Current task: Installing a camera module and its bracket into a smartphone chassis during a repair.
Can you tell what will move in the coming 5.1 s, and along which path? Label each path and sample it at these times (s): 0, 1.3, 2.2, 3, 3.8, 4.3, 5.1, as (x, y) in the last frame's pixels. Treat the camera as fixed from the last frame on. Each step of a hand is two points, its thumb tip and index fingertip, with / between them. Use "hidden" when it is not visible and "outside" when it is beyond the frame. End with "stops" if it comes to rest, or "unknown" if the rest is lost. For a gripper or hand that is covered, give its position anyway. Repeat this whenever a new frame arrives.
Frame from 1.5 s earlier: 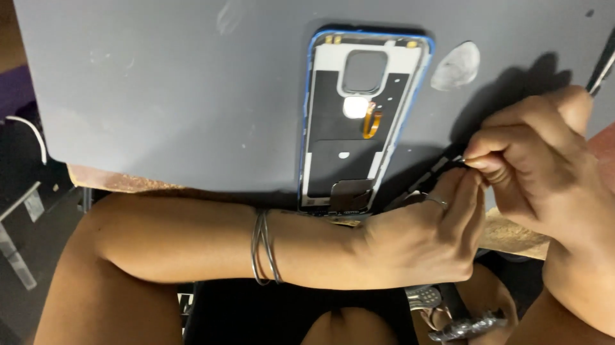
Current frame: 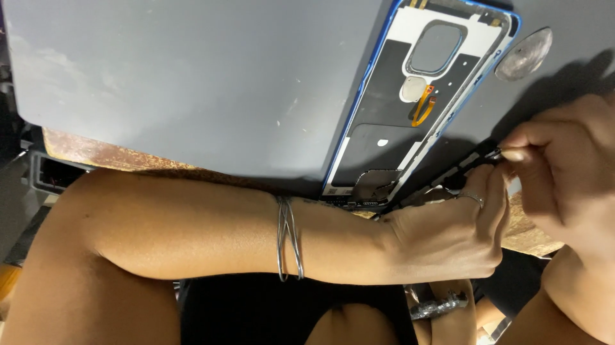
opened black smartphone chassis: (466, 174) (487, 197) (508, 207) (472, 196) (468, 191) (477, 194) (482, 198)
left hand: (471, 212)/(478, 182) (522, 237)/(525, 208) (545, 143)/(560, 148) (495, 251)/(471, 240) (467, 242)/(446, 229) (516, 248)/(494, 245) (505, 244)/(490, 229)
right hand: (519, 134)/(511, 142) (502, 220)/(512, 195) (471, 211)/(509, 189) (453, 202)/(495, 187) (473, 198)/(500, 188) (471, 206)/(505, 192) (492, 204)/(505, 178)

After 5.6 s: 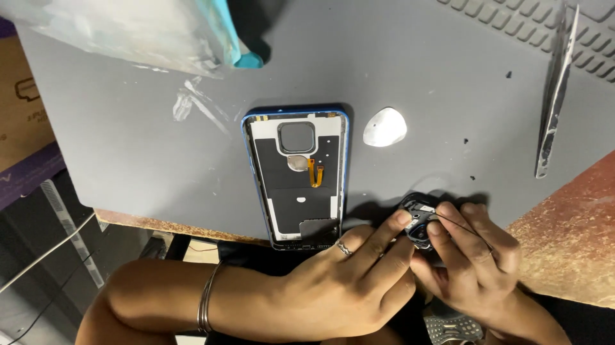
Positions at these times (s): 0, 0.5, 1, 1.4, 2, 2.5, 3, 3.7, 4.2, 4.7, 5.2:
opened black smartphone chassis: (404, 243) (414, 247) (420, 251) (453, 255) (454, 258) (449, 256) (439, 251) (438, 249) (439, 248) (425, 244) (439, 259)
left hand: (404, 281)/(397, 266) (411, 275)/(404, 267) (424, 267)/(417, 251) (432, 257)/(431, 252) (438, 256)/(429, 252) (438, 260)/(432, 250) (450, 284)/(441, 266) (448, 278)/(449, 256) (445, 279)/(439, 262) (443, 288)/(433, 272) (479, 227)/(461, 223)
right hand: (411, 263)/(435, 225) (407, 247)/(430, 221) (408, 252)/(433, 227) (459, 289)/(504, 259) (461, 263)/(490, 249) (456, 262)/(481, 244) (456, 261)/(475, 245) (442, 268)/(492, 229) (457, 290)/(512, 242) (435, 266)/(470, 237) (434, 258)/(477, 242)

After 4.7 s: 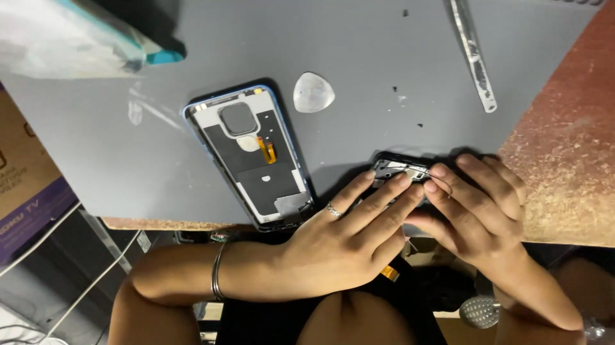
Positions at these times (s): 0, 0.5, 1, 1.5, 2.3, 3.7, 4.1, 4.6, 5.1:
opened black smartphone chassis: (386, 199) (389, 207) (408, 208) (410, 211) (432, 216) (426, 222) (429, 223) (436, 226) (437, 226)
left hand: (403, 236)/(398, 225) (401, 162)/(385, 163) (417, 190)/(422, 186) (401, 202)/(398, 190) (416, 185)/(432, 181) (409, 190)/(423, 186) (415, 195)/(418, 198) (427, 197)/(427, 212) (423, 189)/(428, 211)
right hand: (404, 221)/(428, 183) (403, 213)/(434, 187) (410, 213)/(446, 188) (413, 215)/(448, 190) (417, 216)/(449, 191) (412, 219)/(445, 195) (412, 220)/(449, 194) (417, 222)/(451, 196) (419, 223)/(458, 196)

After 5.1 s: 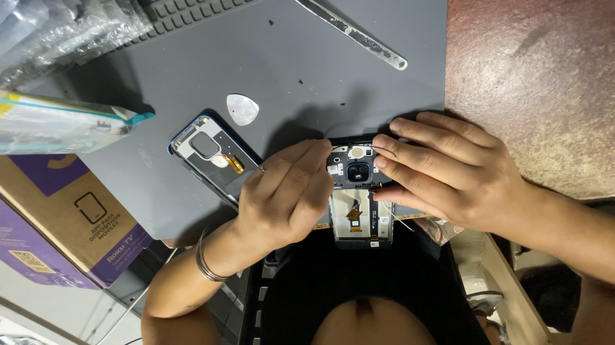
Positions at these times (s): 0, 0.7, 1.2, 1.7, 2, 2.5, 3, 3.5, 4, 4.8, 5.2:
opened black smartphone chassis: (360, 192) (363, 192) (363, 193) (362, 191) (362, 193) (354, 195) (332, 206) (330, 212) (335, 215) (341, 203) (317, 198)
left hand: (319, 159)/(322, 177) (321, 157)/(313, 192) (323, 170)/(314, 190) (326, 181)/(324, 178) (319, 169)/(320, 170) (311, 170)/(316, 162) (312, 190)/(298, 169) (312, 200)/(289, 176) (328, 228)/(337, 211) (344, 216)/(360, 194) (324, 208)/(335, 184)
right hand: (371, 195)/(378, 158) (370, 195)/(379, 158) (368, 196)/(378, 157) (368, 196)/(379, 158) (369, 196)/(379, 158) (367, 199)/(376, 162) (356, 203)/(364, 167) (362, 220)/(355, 174) (361, 218)/(351, 176) (380, 225)/(357, 169) (356, 200)/(324, 163)

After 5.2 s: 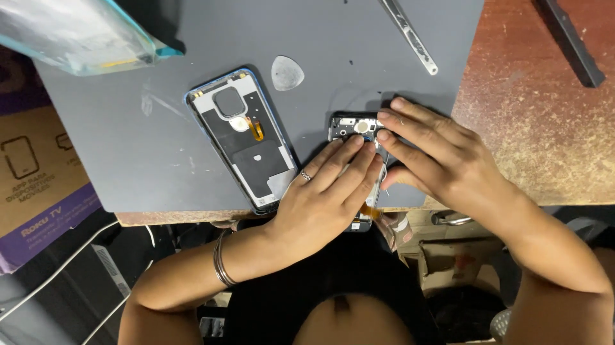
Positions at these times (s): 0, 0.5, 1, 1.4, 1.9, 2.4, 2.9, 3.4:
opened black smartphone chassis: (354, 171) (330, 149) (324, 139) stops
left hand: (363, 179)/(377, 157) (340, 155)/(354, 135) (335, 152)/(349, 127) (338, 151)/(352, 125) (330, 144)/(348, 119) (339, 149)/(342, 126) (333, 152)/(342, 126) (335, 152)/(344, 126)
right hand: (379, 181)/(377, 134) (380, 147)/(380, 100) (384, 77)/(383, 86) (385, 76)/(386, 83) (385, 134)/(402, 130) (370, 132)/(378, 126) (367, 130)/(376, 127) (406, 100)/(421, 81)

